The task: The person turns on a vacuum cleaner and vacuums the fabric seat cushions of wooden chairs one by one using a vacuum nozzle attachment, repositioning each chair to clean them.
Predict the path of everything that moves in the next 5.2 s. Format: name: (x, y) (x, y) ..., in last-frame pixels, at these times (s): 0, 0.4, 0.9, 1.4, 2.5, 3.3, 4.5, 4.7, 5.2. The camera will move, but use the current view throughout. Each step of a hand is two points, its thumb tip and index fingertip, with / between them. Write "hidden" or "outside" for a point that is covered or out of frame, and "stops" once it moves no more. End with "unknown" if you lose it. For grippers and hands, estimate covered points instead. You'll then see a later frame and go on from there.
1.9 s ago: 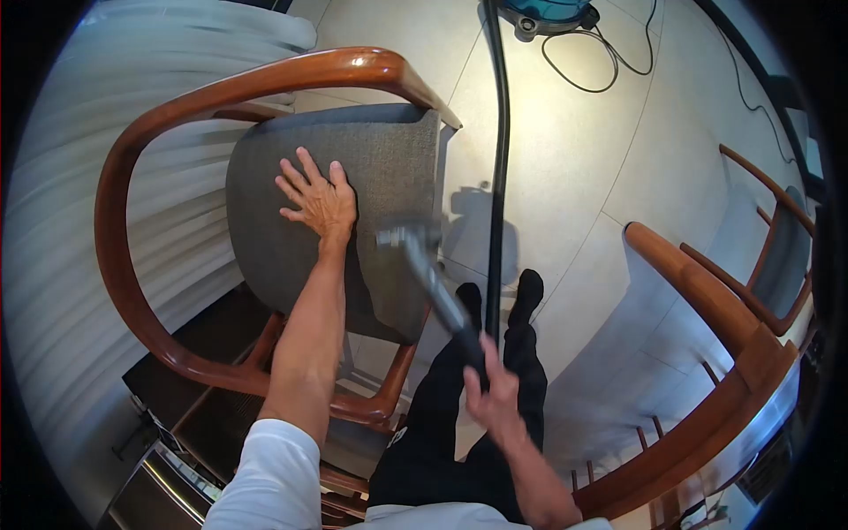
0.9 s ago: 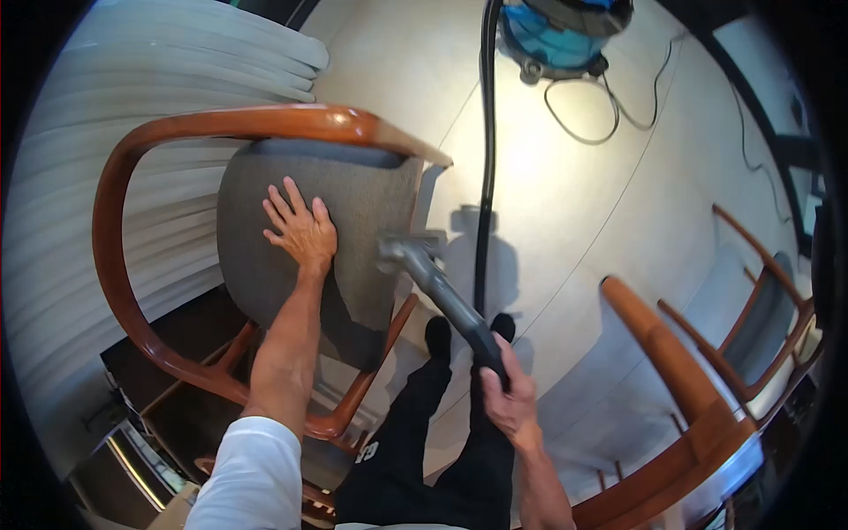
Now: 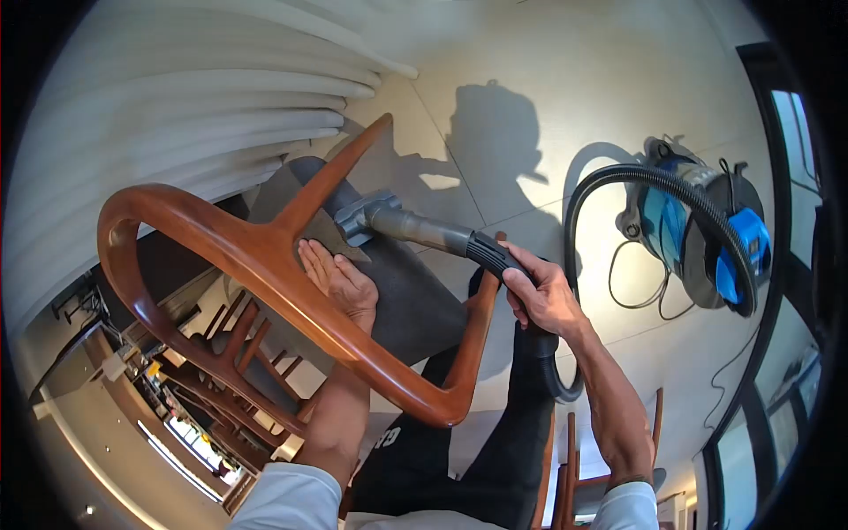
black vacuum hose with nozzle: (457, 241) (444, 217) (447, 206) (461, 237) (364, 387) (208, 310) (203, 336) (223, 369) (266, 421)
left hand: (336, 258)/(310, 242) (337, 255)/(307, 238) (337, 256)/(307, 238) (336, 254)/(308, 237) (310, 332)/(283, 312) (307, 333)/(284, 313) (328, 373)/(299, 356) (323, 374)/(300, 357) (286, 451)/(281, 434)
right hand: (506, 272)/(496, 251) (503, 241)/(491, 226) (505, 224)/(491, 215) (531, 250)/(517, 238) (374, 442)/(386, 421) (219, 338)/(211, 312) (213, 347)/(200, 329) (237, 388)/(223, 367) (279, 405)/(280, 377)

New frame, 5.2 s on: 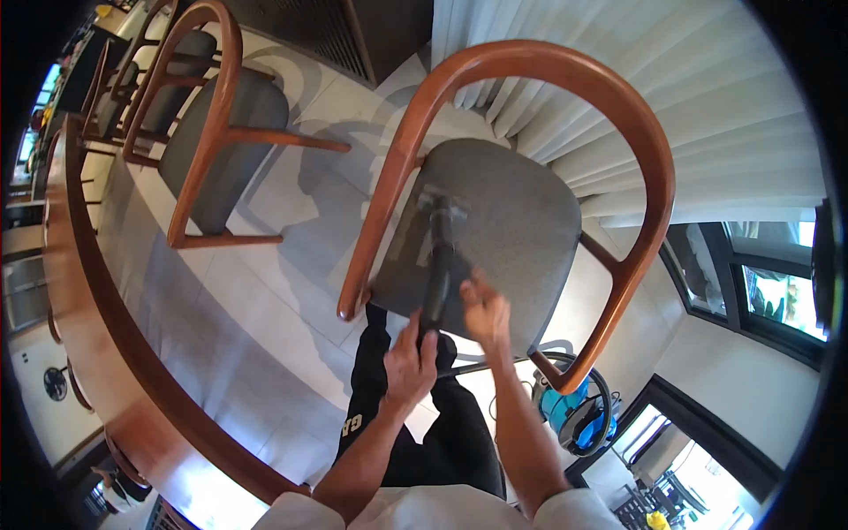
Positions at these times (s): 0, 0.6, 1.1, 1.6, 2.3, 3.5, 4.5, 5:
black vacuum hose with nozzle: (436, 285) (432, 254) (406, 349) (452, 352) (501, 355) (550, 365) (642, 328) (642, 328)
left hand: (430, 333)/(414, 306) (419, 333)/(401, 303) (396, 422)/(377, 403) (435, 428)/(425, 412) (451, 430)/(450, 412) (572, 409)/(563, 402) (458, 412)/(450, 411) (366, 249)/(352, 244)
right hand: (461, 287)/(476, 270) (449, 286)/(470, 243) unknown

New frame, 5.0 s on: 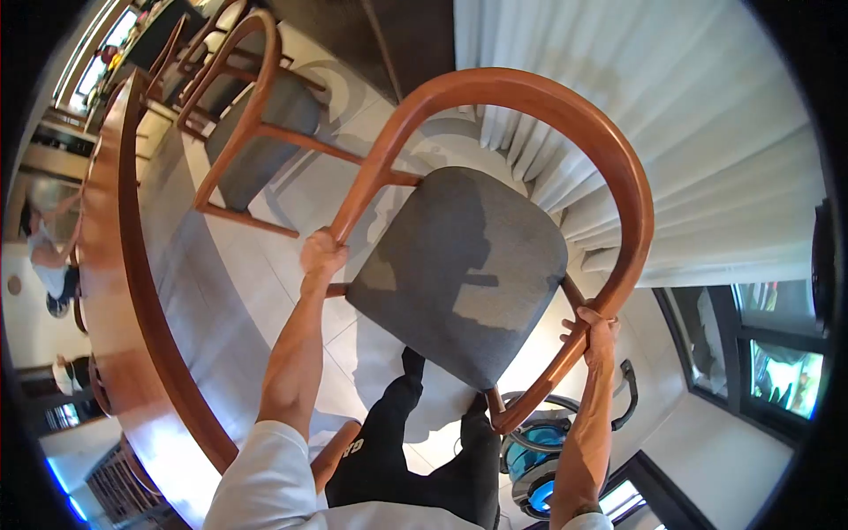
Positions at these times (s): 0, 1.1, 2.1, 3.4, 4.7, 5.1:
wooden armchair with gray seat: (461, 272) (342, 351) (314, 350) (304, 358) stops
wooden armchair with gray seat: (262, 135) (262, 135) (262, 135) (246, 127) (257, 139) (268, 141)
left hand: (341, 246)/(333, 240) (218, 335)/(214, 319) (205, 318)/(193, 309) (279, 113)/(275, 119) (207, 191)/(205, 201) (350, 137)/(348, 145)
right hand: (582, 308)/(587, 302) (374, 460)/(390, 445) (420, 339)/(423, 317) (233, 20)/(235, 22) (273, 54)/(275, 51) (287, 74)/(280, 65)

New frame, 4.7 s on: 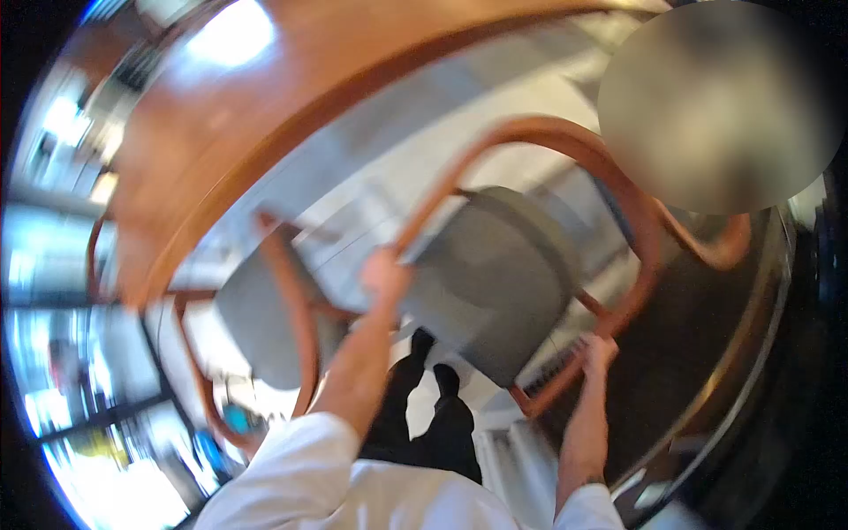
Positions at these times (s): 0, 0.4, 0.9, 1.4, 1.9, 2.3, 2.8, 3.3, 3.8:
black vacuum hose with nozzle: (263, 494) (263, 494) (263, 494) (255, 491) outside outside outside hidden outside
blue canister vacuum cleaner: (236, 427) (236, 427) (236, 427) (236, 430) (262, 433) (313, 446) (327, 476) stops
left hand: (407, 267)/(398, 258) (406, 459)/(404, 451) (275, 508)/(279, 506) (249, 474)/(252, 472) outside outside outside outside (222, 518)/(194, 512)
right hand: (585, 333)/(591, 331) (545, 356)/(562, 347) (277, 475)/(274, 464) (206, 460)/(200, 456) (233, 464)/(227, 460) (283, 479)/(277, 475) (156, 517)/outside unknown

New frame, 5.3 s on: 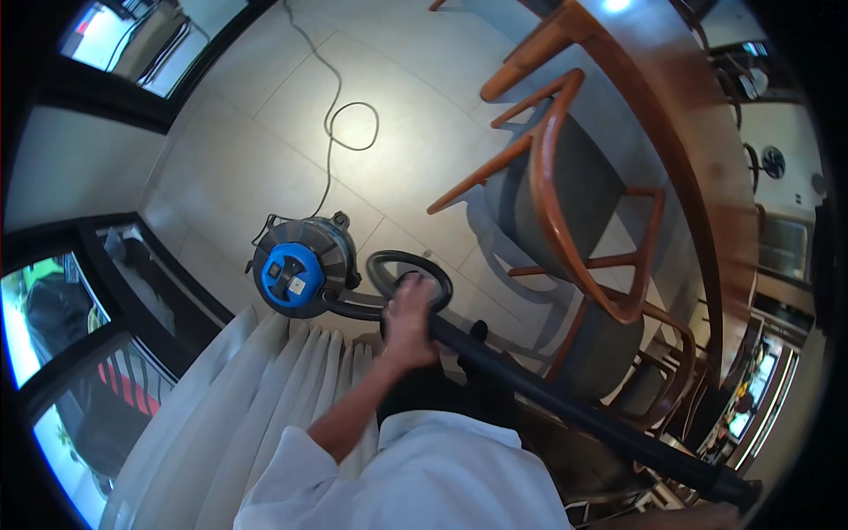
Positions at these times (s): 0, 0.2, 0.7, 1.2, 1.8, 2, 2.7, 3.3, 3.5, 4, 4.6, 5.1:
black vacuum hose with nozzle: (636, 444) (689, 451) (721, 524) (618, 521) (608, 464) (578, 444) (619, 422) (614, 377) (623, 372) (644, 364) (654, 353) (657, 348)
blue canister vacuum cleaner: (302, 265) (302, 265) (302, 265) (302, 265) (302, 265) (302, 265) (291, 235) (346, 258) stops
left hand: (418, 327)/(414, 277) (526, 334)/(536, 321) (534, 455)/(545, 451) (556, 448)/(561, 444) (543, 427)/(555, 405) (465, 349)/(459, 336) (297, 247)/(275, 224) (599, 393)/(612, 373) (610, 382)/(627, 370) (638, 369)/(649, 359) (648, 358)/(655, 347) (650, 354)/(657, 344)

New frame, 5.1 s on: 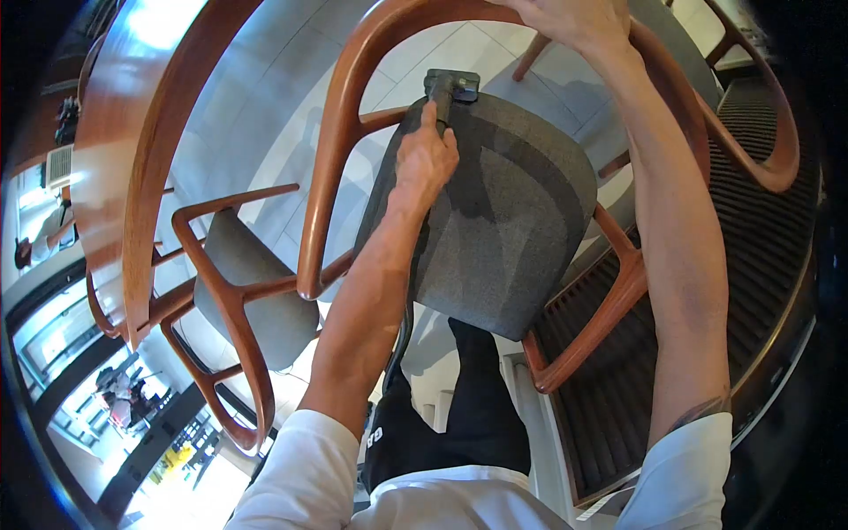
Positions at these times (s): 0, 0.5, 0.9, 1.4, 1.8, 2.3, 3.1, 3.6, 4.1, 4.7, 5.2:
black vacuum hose with nozzle: (440, 117) (379, 206) (358, 247) (453, 164) (475, 219) (528, 210) (610, 206) (554, 225) (465, 248) (360, 231) (376, 337)
left hand: (447, 150)/(426, 118) (392, 236)/(365, 209) (370, 277)/(347, 255) (457, 194)/(438, 158) (472, 249)/(459, 207) (526, 238)/(518, 197) (598, 231)/(599, 198) (540, 259)/(541, 220) (457, 297)/(443, 260) (371, 251)/(354, 230) (391, 363)/(370, 346)
right hand: outside (470, 177)/(492, 146) unknown

